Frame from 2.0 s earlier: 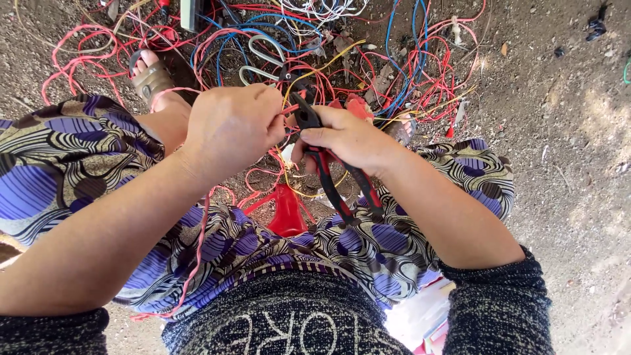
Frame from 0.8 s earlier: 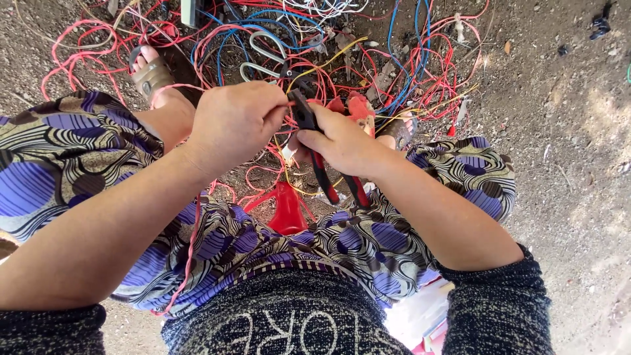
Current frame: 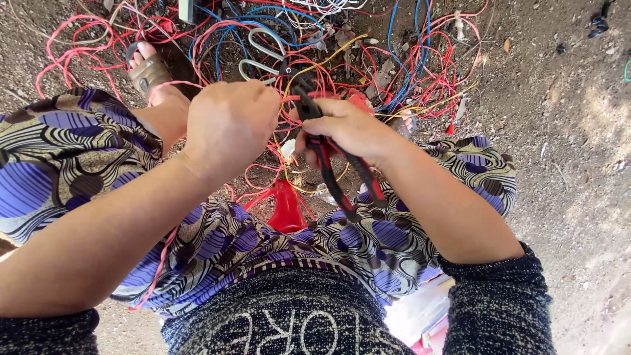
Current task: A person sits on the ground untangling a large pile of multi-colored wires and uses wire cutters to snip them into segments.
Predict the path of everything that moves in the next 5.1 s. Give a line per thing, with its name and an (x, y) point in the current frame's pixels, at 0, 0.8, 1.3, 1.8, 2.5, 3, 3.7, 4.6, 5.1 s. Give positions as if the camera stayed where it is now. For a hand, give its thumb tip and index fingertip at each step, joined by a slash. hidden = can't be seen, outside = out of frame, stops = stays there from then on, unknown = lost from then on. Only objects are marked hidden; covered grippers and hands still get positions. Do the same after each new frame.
red and black pliers: (321, 144) (325, 144) (324, 103) (327, 142) (314, 107) (303, 139) (311, 101) (316, 106) (316, 118)
length of red wire: (175, 232) (213, 192) (232, 155) (209, 203) (244, 166) (231, 179) (218, 148) (232, 159) (223, 164)
left hand: (265, 98)/(263, 111) (290, 101)/(283, 107) (276, 94)/(282, 102) (287, 102)/(278, 112) (287, 115)/(289, 119) (271, 90)/(273, 91) (251, 86)/(266, 86) (274, 96)/(274, 101) (258, 78)/(257, 83)
right hand: (309, 122)/(296, 118) (309, 129)/(297, 125) (313, 107)/(311, 107) (313, 127)/(307, 126) (307, 116)/(306, 107) (299, 151)/(288, 137) (320, 128)/(312, 72) (320, 135)/(316, 91) (324, 134)/(307, 124)

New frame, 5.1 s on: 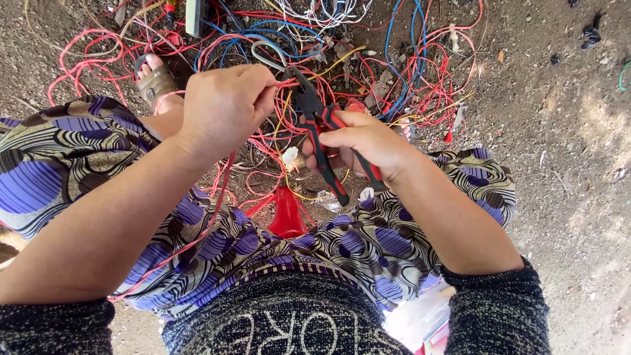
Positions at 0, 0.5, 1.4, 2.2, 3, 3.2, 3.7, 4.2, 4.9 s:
red and black pliers: (319, 122) (348, 95) (345, 99) (317, 114) (333, 115) (330, 115) (320, 127) (337, 105) (327, 110)
length of red wire: (230, 166) (236, 146) (225, 134) (231, 141) (208, 154) (275, 80) (166, 226) (231, 148) (211, 157)
left hand: (263, 84)/(263, 88) (271, 89)/(280, 100) (258, 89)/(267, 94) (270, 90)/(268, 94) (274, 98)/(274, 103) (259, 85)/(256, 89) (268, 87)/(266, 83) (268, 94)/(276, 102) (266, 92)/(266, 101)
right hand: (327, 137)/(311, 128) (349, 115)/(345, 106) (345, 131)/(336, 75) (321, 138)/(303, 101) (339, 140)/(319, 114) (338, 137)/(321, 114) (327, 145)/(313, 134) (340, 137)/(327, 95) (326, 142)/(308, 106)

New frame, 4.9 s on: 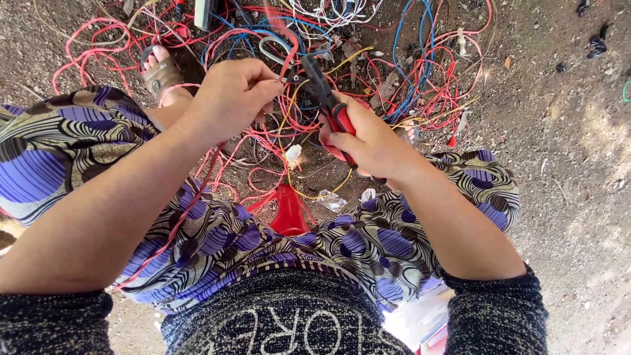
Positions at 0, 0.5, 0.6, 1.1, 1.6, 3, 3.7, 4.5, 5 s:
red and black pliers: (335, 108) (323, 116) (321, 117) (321, 112) (325, 111) (318, 119) (329, 114) (323, 118) (320, 131)
length of red wire: (217, 152) (247, 124) (247, 124) (242, 128) (245, 131) (247, 141) (244, 147) (246, 134) (195, 195)
left hand: (275, 89)/(274, 97) (270, 76)/(280, 89) (270, 76)/(280, 88) (271, 72)/(282, 83) (266, 89)/(278, 102) (272, 111)/(278, 109) (270, 118)/(267, 107) (269, 87)/(282, 93) (282, 97)/(272, 93)
right hand: (334, 141)/(317, 104) (329, 142)/(316, 100) (329, 143)/(313, 99) (326, 137)/(316, 89) (324, 135)/(315, 97) (323, 141)/(305, 102) (329, 140)/(317, 102) (325, 141)/(310, 104) (332, 150)/(313, 134)

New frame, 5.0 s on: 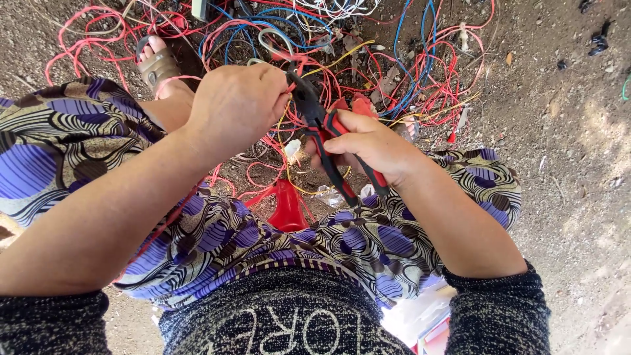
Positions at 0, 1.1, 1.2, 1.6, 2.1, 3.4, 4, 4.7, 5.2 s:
red and black pliers: (323, 126) (360, 92) (357, 89) (345, 108) (332, 105) (352, 91) (347, 90) (336, 68) (334, 91)
length of red wire: (193, 191) (231, 131) (263, 130) (278, 76) (231, 136) (242, 144) (231, 127) (243, 129) (233, 133)
left hand: (285, 91)/(274, 87) (256, 113)/(266, 109) (274, 88)/(288, 99) (268, 84)/(260, 83) (281, 83)/(288, 85) (279, 108)/(288, 111) (284, 89)/(287, 104) (284, 90)/(294, 90) (274, 87)/(283, 84)
right hand: (335, 146)/(316, 130) (355, 111)/(353, 72) (350, 112)/(349, 71) (349, 129)/(334, 97) (337, 129)/(328, 89) (343, 120)/(339, 78) (343, 123)/(338, 72) (363, 95)/(347, 43) (340, 123)/(322, 71)

